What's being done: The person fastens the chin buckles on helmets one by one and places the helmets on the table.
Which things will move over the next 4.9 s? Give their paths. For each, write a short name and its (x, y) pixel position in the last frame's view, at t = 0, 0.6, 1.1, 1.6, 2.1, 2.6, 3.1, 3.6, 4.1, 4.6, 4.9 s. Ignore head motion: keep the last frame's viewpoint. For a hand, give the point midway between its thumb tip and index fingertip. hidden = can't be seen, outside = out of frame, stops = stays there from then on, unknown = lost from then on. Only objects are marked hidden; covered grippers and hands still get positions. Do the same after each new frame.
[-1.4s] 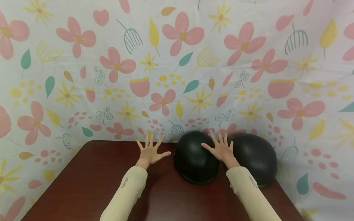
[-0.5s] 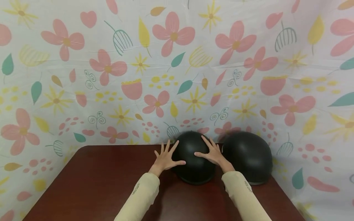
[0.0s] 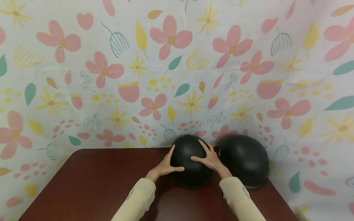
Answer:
black helmet with chin strap: (191, 161) (190, 164) (189, 167) (185, 171) (181, 167) (174, 162) (176, 160) (176, 160) (180, 159) (182, 158) (178, 156)
left hand: (185, 155) (183, 158) (181, 162) (177, 166) (177, 159) (175, 151) (178, 150) (179, 150) (184, 151) (174, 150) (175, 154)
right hand: (202, 148) (201, 150) (199, 153) (196, 156) (197, 152) (195, 151) (199, 152) (196, 147) (189, 140) (197, 140) (199, 149)

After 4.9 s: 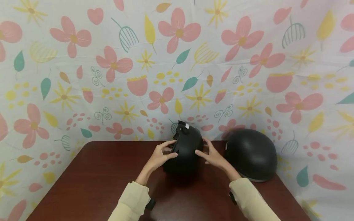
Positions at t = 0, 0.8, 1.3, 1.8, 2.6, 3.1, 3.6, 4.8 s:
left hand: (182, 146) (182, 147) (191, 151) (194, 152) (178, 156) (175, 158) (171, 157) (167, 157)
right hand: (206, 143) (203, 139) (197, 130) (199, 132) (202, 133) (205, 134) (207, 138) (210, 145)

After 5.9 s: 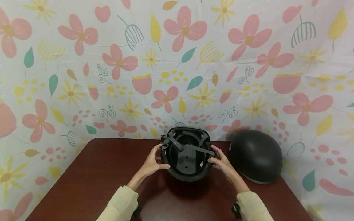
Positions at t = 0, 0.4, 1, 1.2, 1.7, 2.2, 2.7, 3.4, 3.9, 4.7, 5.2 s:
left hand: (172, 153) (170, 151) (161, 141) (158, 136) (160, 139) (165, 140) (166, 143) (168, 144) (167, 142) (170, 139) (174, 139)
right hand: (217, 151) (215, 146) (208, 130) (198, 128) (183, 129) (181, 133) (178, 137) (178, 141) (180, 140) stops

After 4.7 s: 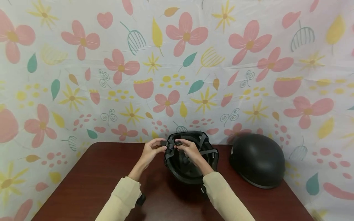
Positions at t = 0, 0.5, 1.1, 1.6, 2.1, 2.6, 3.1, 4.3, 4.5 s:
left hand: (171, 143) (175, 143) (178, 144) (179, 146) (181, 149) (182, 151) (183, 155) stops
right hand: (181, 143) (182, 143) (185, 144) (187, 142) (188, 143) (186, 147) (187, 150) (189, 153) (190, 153)

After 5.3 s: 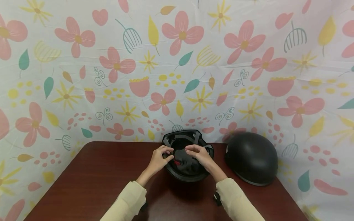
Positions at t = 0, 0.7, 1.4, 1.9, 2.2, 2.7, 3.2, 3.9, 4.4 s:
left hand: (180, 153) (179, 153) (177, 154) (178, 154) (177, 155) (176, 156) (175, 155) (171, 152) (170, 150)
right hand: (191, 149) (200, 144) (211, 142) (216, 145) (216, 147) (216, 149) (215, 151) (212, 154) (210, 156)

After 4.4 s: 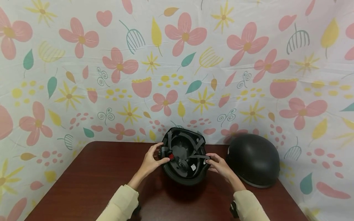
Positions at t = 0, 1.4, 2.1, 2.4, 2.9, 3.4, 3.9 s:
right hand: (212, 157) (205, 163) stops

